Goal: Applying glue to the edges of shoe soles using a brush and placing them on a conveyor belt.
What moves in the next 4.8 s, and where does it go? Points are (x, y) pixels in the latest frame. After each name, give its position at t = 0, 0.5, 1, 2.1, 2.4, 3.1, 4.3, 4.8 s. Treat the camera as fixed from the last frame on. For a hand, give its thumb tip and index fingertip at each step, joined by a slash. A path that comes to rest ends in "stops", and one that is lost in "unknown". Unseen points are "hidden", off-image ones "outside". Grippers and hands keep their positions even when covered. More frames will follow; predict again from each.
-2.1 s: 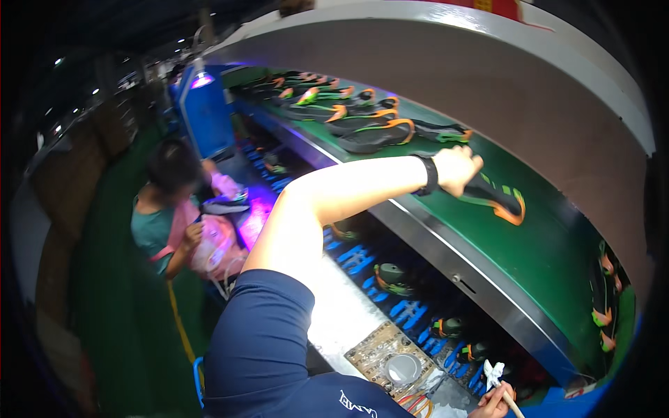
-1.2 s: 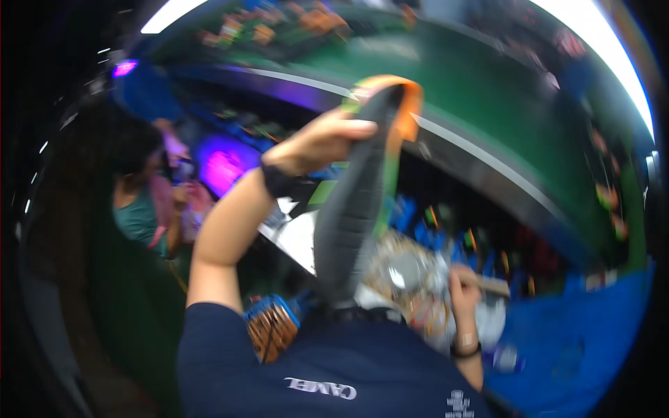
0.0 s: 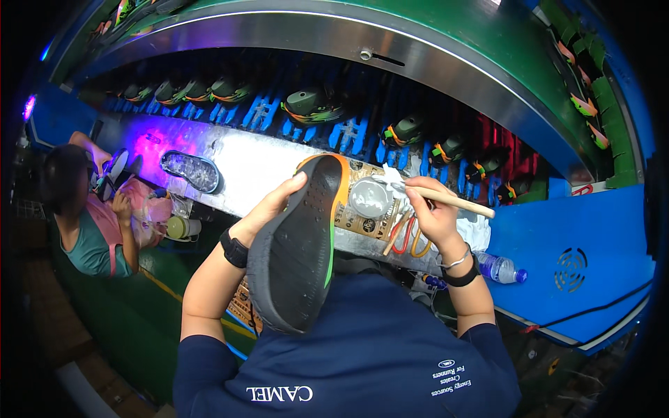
wooden-handled glue brush: (434, 195) (421, 193) (425, 196) (428, 250) (454, 211) (502, 225) (487, 252) (489, 238)
black sole with orange heel: (298, 242) (304, 255) (319, 238) (320, 206) (312, 210) (362, 111) hidden hidden
left hand: (300, 173)/(324, 177) (323, 182)/(345, 192) (331, 164)/(346, 171) (340, 127)/(337, 119) (340, 128)/(341, 124) (350, 11)/(354, 16) outside outside
right hand: (409, 190)/(408, 184) (387, 187)/(390, 179) (392, 196)/(392, 189) (383, 248)/(382, 246) (407, 213)/(404, 208) (486, 220)/(483, 212) (475, 238)/(466, 240) (476, 224)/(470, 223)

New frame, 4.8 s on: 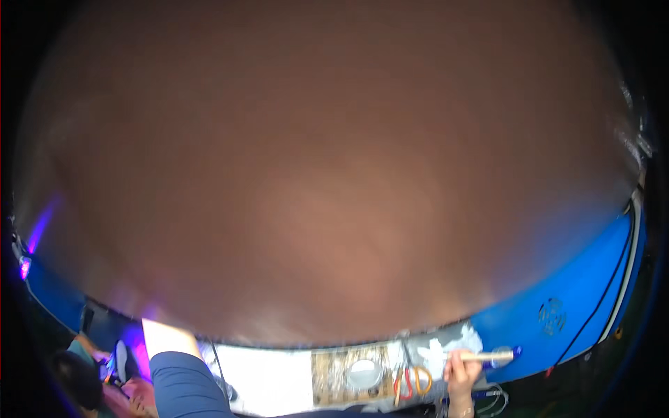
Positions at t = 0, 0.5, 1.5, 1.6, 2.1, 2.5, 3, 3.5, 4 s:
wooden-handled glue brush: (470, 356) (483, 362) (390, 359) (389, 360) (392, 358) (408, 362) (398, 365) (406, 369) (412, 366)
black sole with orange heel: hidden (293, 223) outside outside outside (323, 417) outside outside outside
left hand: (290, 212)/(274, 190) (321, 200)/(301, 181) (284, 401)/(311, 401) (285, 402)/(312, 402) (297, 392)/(318, 395) (310, 385)/(328, 387) (322, 389)/(340, 393) (330, 392)/(344, 387) (330, 388)/(336, 372)
right hand: (456, 355)/(451, 356) (465, 361)/(461, 360) (379, 365)/(380, 364) (379, 365)/(380, 364) (381, 365)/(383, 364) (386, 369)/(386, 364) (374, 368)/(372, 364) (385, 371)/(385, 368) (388, 374)/(388, 372)

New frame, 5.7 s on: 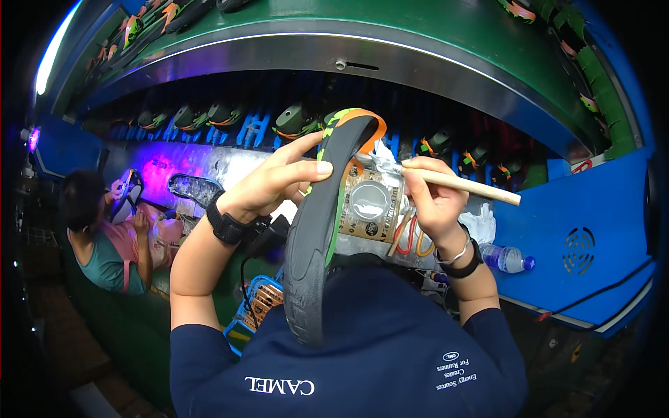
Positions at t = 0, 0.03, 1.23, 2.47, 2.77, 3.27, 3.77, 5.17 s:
wooden-handled glue brush: (439, 179) (439, 178) (521, 293) (496, 231) (496, 230) (415, 191) (405, 188) (437, 176)
black sole with orange heel: (322, 222) (322, 221) outside stops
black sole with orange heel: hidden hidden outside outside (261, 38) (270, 213) (262, 213) (342, 75)
left hand: (324, 165)/(335, 135) (324, 166)/(336, 136) (489, 5)/outside outside outside (219, 193)/(253, 157) (262, 236)/(264, 195) (338, 178)/(297, 25)
right hand: (404, 184)/(404, 179) (403, 176)/(404, 171) (506, 277)/(504, 272) (484, 226)/(479, 221) (482, 225)/(477, 219) (397, 194)/(396, 192) (389, 191)/(390, 190) (403, 186)/(400, 178)

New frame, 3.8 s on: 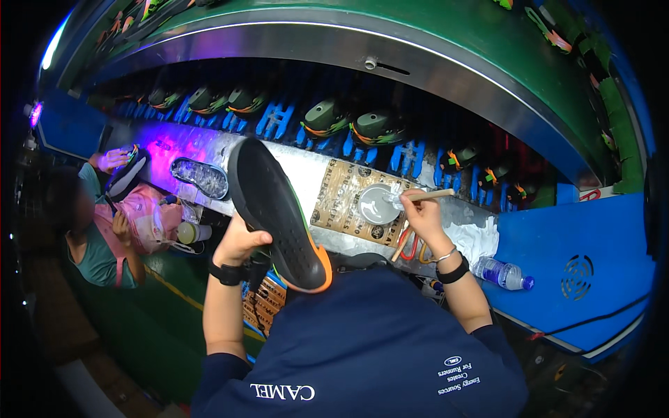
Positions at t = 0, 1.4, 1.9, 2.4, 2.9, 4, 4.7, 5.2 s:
wooden-handled glue brush: (418, 196) (462, 197) (461, 198) (466, 186) (479, 180) (464, 220) (546, 284) (531, 314)
black sole with orange heel: (277, 216) (388, 91) (364, 116) (367, 134) (370, 147) (375, 130) (474, 110) (599, 116)
left hand: (274, 238)/(276, 193) (373, 196)/(357, 23) (374, 167)/(360, 55) (376, 175)/(365, 66) (382, 191)/(379, 80) (394, 176)/(386, 62) (552, 114)/(533, 88) (521, 47)/(499, 28)
right hand: (402, 198)/(403, 197) (428, 204)/(426, 196) (427, 191)/(429, 188) (428, 179)/(430, 178) (440, 169)/(443, 171) (420, 224)/(421, 224) (538, 280)/(540, 267) (530, 307)/(529, 297)

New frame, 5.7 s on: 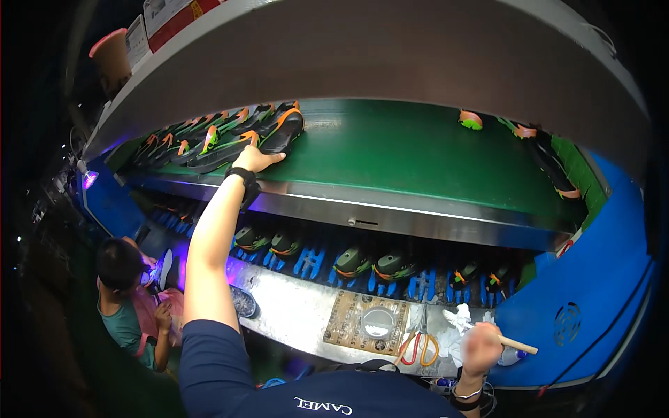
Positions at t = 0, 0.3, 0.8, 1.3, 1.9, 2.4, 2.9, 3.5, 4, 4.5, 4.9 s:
wooden-handled glue brush: (493, 336) (482, 329) (430, 318) (404, 319) (415, 313) (415, 316) (417, 314) (421, 302) (427, 285) (413, 330) (502, 354)
black sole with orange heel: (280, 131) (269, 130) (267, 198) (297, 298) (353, 260) (354, 247) (353, 262) (362, 274) (370, 283) (366, 270) (412, 254)
left hand: (278, 157)/(254, 147) (256, 113)/(240, 101) (240, 190)/(276, 187) (286, 308)/(302, 294) (343, 305)/(349, 269) (347, 307)/(337, 253) (349, 298)/(351, 264) (355, 299)/(361, 268) (363, 304)/(367, 270) (362, 293)/(362, 255) (418, 244)/(424, 234)
right hand: (481, 332)/(479, 325) (470, 325)/(468, 319) (412, 322)/(412, 322) (392, 320)/(394, 320) (389, 317)/(388, 314) (390, 322)/(389, 318) (394, 315)/(394, 312) (395, 300)/(395, 296) (406, 272)/(408, 273) (387, 324)/(390, 322) (485, 352)/(483, 345)

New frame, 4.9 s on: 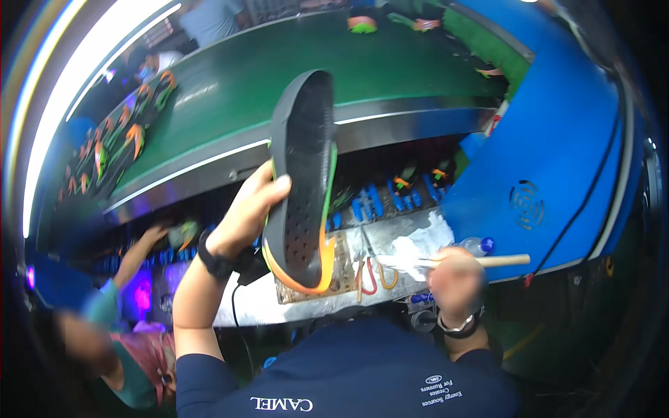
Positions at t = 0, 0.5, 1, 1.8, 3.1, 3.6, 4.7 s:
wooden-handled glue brush: (460, 262) (464, 270) (377, 247) (320, 231) (356, 367) (298, 353) (237, 269)
black sole with orange heel: (303, 183) (444, 57) stops
blue stool with wooden slats: (275, 380) (281, 385) (286, 388) (300, 382) hidden (232, 414) hidden
left hand: (294, 170)/(306, 156) (346, 240)/(351, 242) (317, 367)/(310, 362) (329, 345)/(325, 339) outside (295, 399)/(293, 385) (247, 282)/(251, 273)
right hand: (438, 266)/(433, 258) (444, 268)/(438, 265) (362, 256)/(359, 255) (310, 241)/(313, 241) (345, 357)/(346, 349) (304, 366)/(303, 364) (329, 296)/(330, 296)

